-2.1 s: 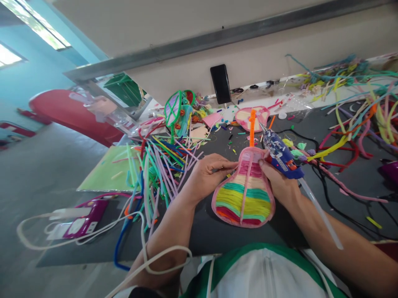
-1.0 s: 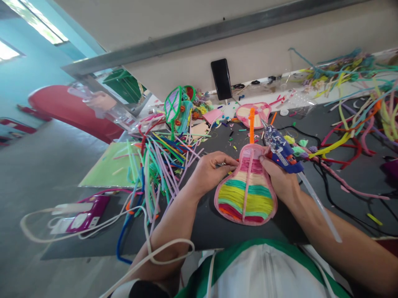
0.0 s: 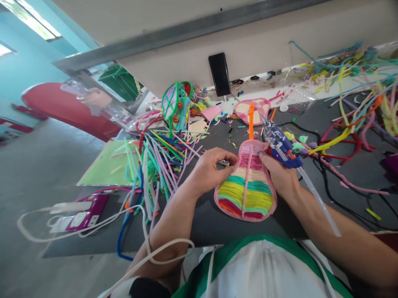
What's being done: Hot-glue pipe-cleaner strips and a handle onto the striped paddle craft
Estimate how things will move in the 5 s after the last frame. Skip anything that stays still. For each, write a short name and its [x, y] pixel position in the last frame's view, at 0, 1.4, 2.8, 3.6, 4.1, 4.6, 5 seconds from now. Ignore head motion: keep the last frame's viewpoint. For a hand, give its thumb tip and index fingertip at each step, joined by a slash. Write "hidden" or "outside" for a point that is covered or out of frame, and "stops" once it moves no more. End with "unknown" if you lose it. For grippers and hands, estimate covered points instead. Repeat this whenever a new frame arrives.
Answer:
left hand: [234, 167]/[237, 163] [234, 167]/[238, 163] [236, 161]/[239, 158] [234, 160]/[239, 158] [231, 159]/[239, 153] stops

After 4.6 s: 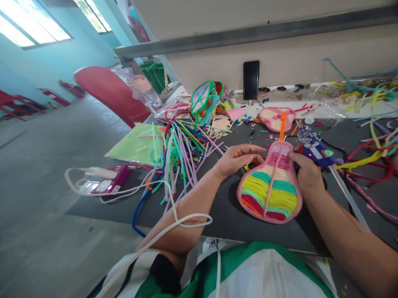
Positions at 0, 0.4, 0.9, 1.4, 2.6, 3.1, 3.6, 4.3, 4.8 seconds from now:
striped pipe-cleaner paddle with orange handle: [272, 184] [273, 184] [272, 183] [272, 181] [271, 182] [272, 182] [273, 182] [268, 177] [267, 174]
left hand: [260, 156]/[266, 152] [259, 156]/[266, 151] [267, 165]/[268, 152] [268, 162]/[263, 165] [266, 162]/[261, 165] [267, 162]/[261, 165] [268, 163]/[264, 166] [261, 159]/[257, 162] [257, 155]/[256, 157]
right hand: [292, 154]/[295, 151] [292, 153]/[294, 151] [292, 154]/[295, 151] [294, 153]/[298, 151] [293, 153]/[294, 152] [294, 153]/[295, 153] [294, 154]/[295, 154] [301, 150]/[301, 147] [295, 154]/[296, 149]

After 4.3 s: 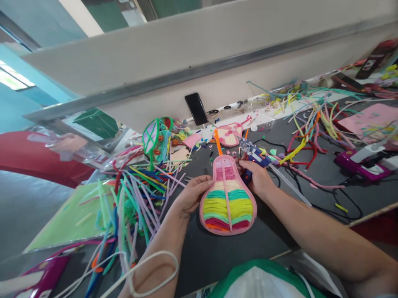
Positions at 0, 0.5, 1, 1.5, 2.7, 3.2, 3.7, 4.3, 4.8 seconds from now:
blue hot glue gun: [254, 155] [247, 159] [245, 161] [245, 159] [247, 157] [247, 155] [244, 157] stops
right hand: [241, 163]/[242, 160] [235, 170]/[237, 164] [232, 172]/[231, 166] [233, 169]/[233, 164] [237, 163]/[240, 161] [236, 161]/[241, 160] [233, 165]/[236, 164] stops

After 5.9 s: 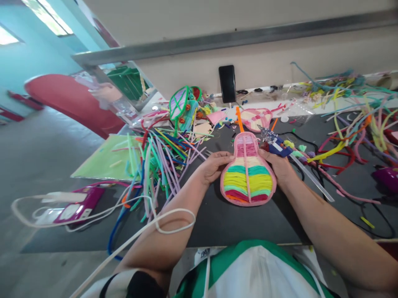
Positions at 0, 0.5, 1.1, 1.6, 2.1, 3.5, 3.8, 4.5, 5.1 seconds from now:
striped pipe-cleaner paddle with orange handle: [248, 170] [245, 171] [246, 171] [248, 170] [240, 175] [207, 174] [213, 176] [220, 186] [220, 191]
blue hot glue gun: [275, 146] [277, 145] [276, 144] [278, 144] [302, 139] [309, 136] [312, 135] [317, 134] [315, 135]
left hand: [236, 159]/[234, 160] [234, 159]/[234, 159] [234, 160]/[234, 161] [235, 158]/[237, 158] [236, 163]/[239, 155] [185, 181]/[184, 177] [185, 188]/[184, 184] [172, 191]/[177, 184] [181, 195]/[183, 191]
right hand: [260, 151]/[262, 148] [260, 151]/[263, 148] [260, 151]/[263, 147] [261, 149]/[264, 146] [287, 137]/[285, 137] [287, 139]/[288, 134] unknown

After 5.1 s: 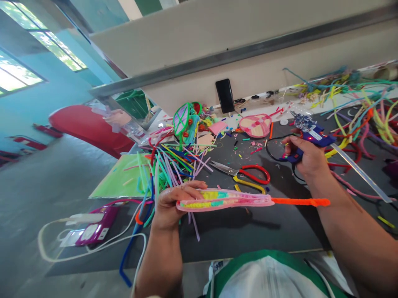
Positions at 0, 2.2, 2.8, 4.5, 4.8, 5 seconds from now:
striped pipe-cleaner paddle with orange handle: [226, 200] [229, 167] [232, 170] [211, 180] [201, 180] [201, 181]
blue hot glue gun: [313, 136] [304, 140] [301, 144] [285, 140] [270, 154] [262, 161]
left hand: [189, 208]/[191, 204] [223, 197]/[231, 197] [216, 191]/[223, 189] [200, 197]/[202, 191] [190, 196]/[177, 187] [191, 195]/[174, 186]
right hand: [291, 138]/[296, 136] [300, 134]/[289, 133] [293, 137]/[284, 136] [271, 147]/[274, 144] unknown

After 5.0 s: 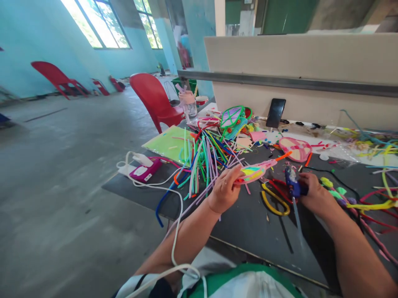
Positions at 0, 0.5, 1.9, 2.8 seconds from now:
striped pipe-cleaner paddle with orange handle: [255, 172] [254, 171] [253, 211] [257, 212]
left hand: [236, 180]/[240, 166] [238, 178]/[238, 163] [253, 176]/[256, 175] [251, 171]/[255, 175]
right hand: [296, 194]/[299, 175] [300, 191]/[298, 171] [270, 185]/[263, 185] [271, 185]/[268, 184]

